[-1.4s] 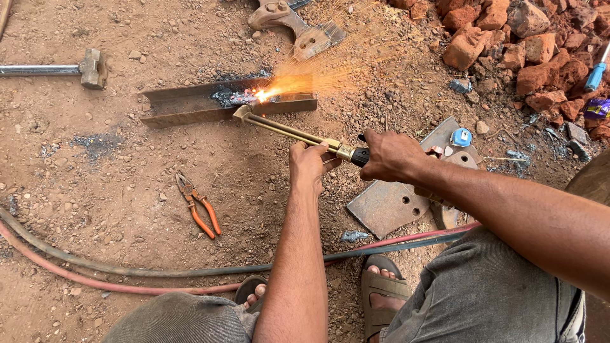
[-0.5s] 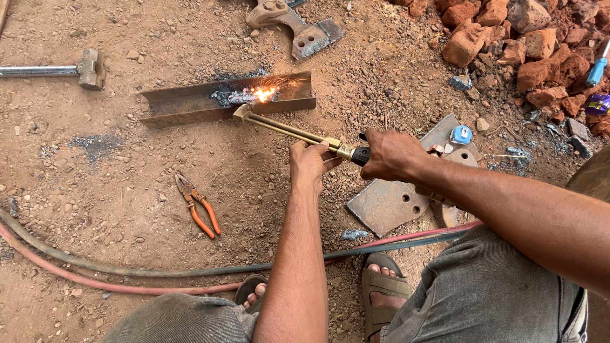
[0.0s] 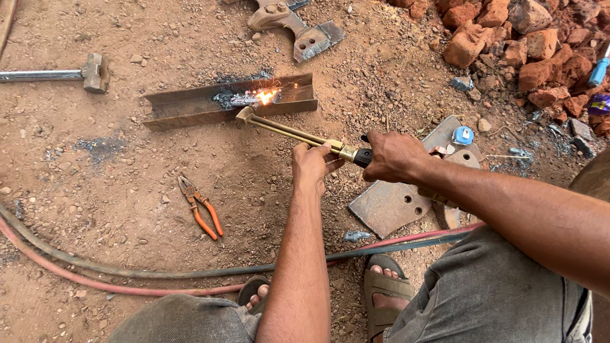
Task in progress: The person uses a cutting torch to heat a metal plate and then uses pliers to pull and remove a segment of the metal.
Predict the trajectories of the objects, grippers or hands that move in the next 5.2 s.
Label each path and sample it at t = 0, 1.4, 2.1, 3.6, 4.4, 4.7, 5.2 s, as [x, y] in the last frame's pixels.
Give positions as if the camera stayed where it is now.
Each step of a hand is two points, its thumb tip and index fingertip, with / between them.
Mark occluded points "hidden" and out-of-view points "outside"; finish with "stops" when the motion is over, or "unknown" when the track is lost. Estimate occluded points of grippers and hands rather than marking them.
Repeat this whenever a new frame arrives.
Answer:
brass cutting torch: [337, 149] [340, 148] [341, 148] [397, 103] [410, 94] [412, 99] [448, 86]
orange-handled pliers: [197, 203] [197, 203] [197, 203] [197, 203] [197, 203] [208, 205] [217, 196]
left hand: [326, 146]/[327, 142] [328, 145]/[330, 142] [329, 145]/[331, 141] [398, 101]/[386, 90] [238, 203]/[220, 212] [237, 216]/[211, 222] [214, 198]/[222, 199]
right hand: [376, 172]/[380, 153] [378, 171]/[383, 154] [378, 173]/[382, 153] [413, 145]/[418, 137] [428, 137]/[429, 127] [431, 140]/[436, 130] [455, 134]/[472, 128]

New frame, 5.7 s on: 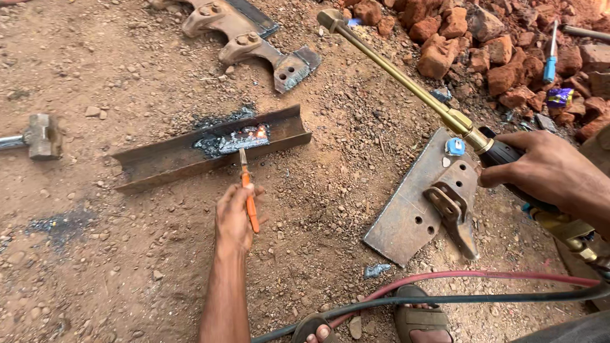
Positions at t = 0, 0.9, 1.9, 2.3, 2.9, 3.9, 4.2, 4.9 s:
brass cutting torch: [467, 130] [460, 137] [463, 135] [486, 136] [486, 137] [473, 123] [469, 124] [467, 125]
orange-handled pliers: [247, 182] [254, 181] [215, 167] [216, 153] [228, 149] [250, 166] stops
small slag-covered metal plate: [244, 140] [244, 149] [249, 160] [249, 160] [251, 161] [267, 173] stops
left hand: [249, 188]/[253, 189] [259, 189]/[262, 192] [209, 194]/[207, 194] [210, 164]/[213, 151] [223, 162]/[216, 160] [243, 180]/[237, 169] [247, 177]/[240, 169] [243, 182]/[238, 168]
right hand: [486, 183]/[495, 171] [478, 188]/[492, 169] [482, 187]/[491, 170] [500, 192]/[514, 179] [500, 196]/[512, 174] [486, 178]/[491, 167] [481, 177]/[489, 168] [486, 179]/[489, 170]

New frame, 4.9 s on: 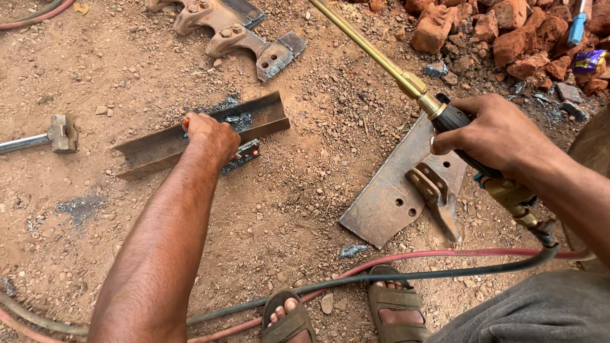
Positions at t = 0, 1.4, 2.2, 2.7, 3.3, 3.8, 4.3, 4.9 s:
brass cutting torch: [419, 95] [415, 99] [422, 107] [421, 110] [413, 111] [404, 122] [400, 124] [399, 127]
orange-handled pliers: [227, 151] [192, 128] [191, 133] [189, 136] [169, 150] [162, 158] [166, 208] [202, 177]
small slag-covered metal plate: [243, 155] [224, 118] [235, 111] [236, 117] [210, 129] [212, 135] stops
left hand: [219, 162]/[216, 150] [182, 153]/[174, 137] [190, 166]/[193, 152] [182, 166]/[191, 161] [162, 184]/[176, 171] [150, 184]/[165, 162] [190, 227]/[188, 213] [223, 184]/[221, 170]
right hand: [437, 150]/[446, 141] [427, 150]/[442, 145] [434, 156]/[446, 142] [431, 158]/[447, 152] [429, 160]/[444, 154] [423, 167]/[436, 150] [426, 170]/[438, 151] [421, 173]/[433, 159]

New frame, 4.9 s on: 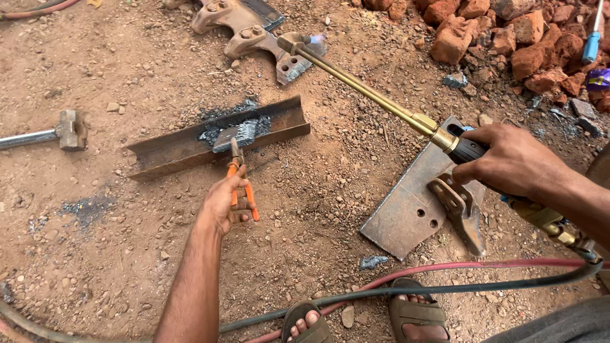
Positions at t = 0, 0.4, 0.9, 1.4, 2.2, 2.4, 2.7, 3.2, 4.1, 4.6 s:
brass cutting torch: [431, 131] [432, 130] [423, 135] [423, 136] [370, 167] [351, 182] [338, 183] [328, 184] [324, 182] [324, 181]
orange-handled pliers: [237, 175] [236, 167] [225, 146] [226, 145] [218, 282] [197, 309] stops
small slag-covered metal plate: [234, 136] [234, 139] [244, 136] [243, 139] [241, 151] stops
left hand: [244, 184]/[240, 170] [236, 164]/[246, 161] [217, 130]/[235, 146] [204, 122]/[219, 140] [229, 291]/[218, 287] [239, 293]/[229, 295] [318, 243]/[294, 266] [296, 185]/[299, 186] [295, 182]/[299, 180] [295, 182]/[300, 180]
right hand: [454, 178]/[464, 164] [456, 178]/[465, 162] [446, 180]/[458, 171] [449, 182]/[459, 171] [409, 196]/[401, 170] [398, 199]/[385, 179] [384, 196]/[373, 179] [370, 192]/[363, 178] [365, 197]/[347, 159] [365, 198]/[348, 158]

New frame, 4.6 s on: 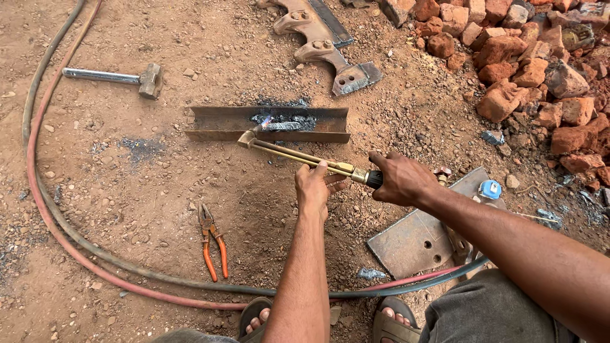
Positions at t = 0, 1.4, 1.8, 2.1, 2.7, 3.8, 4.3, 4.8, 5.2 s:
right hand: [379, 194]/[373, 157] [380, 192]/[372, 159] [380, 191]/[373, 164] [379, 192]/[373, 165] [381, 192]/[374, 165] [384, 193]/[376, 164] [384, 193]/[378, 170] stops

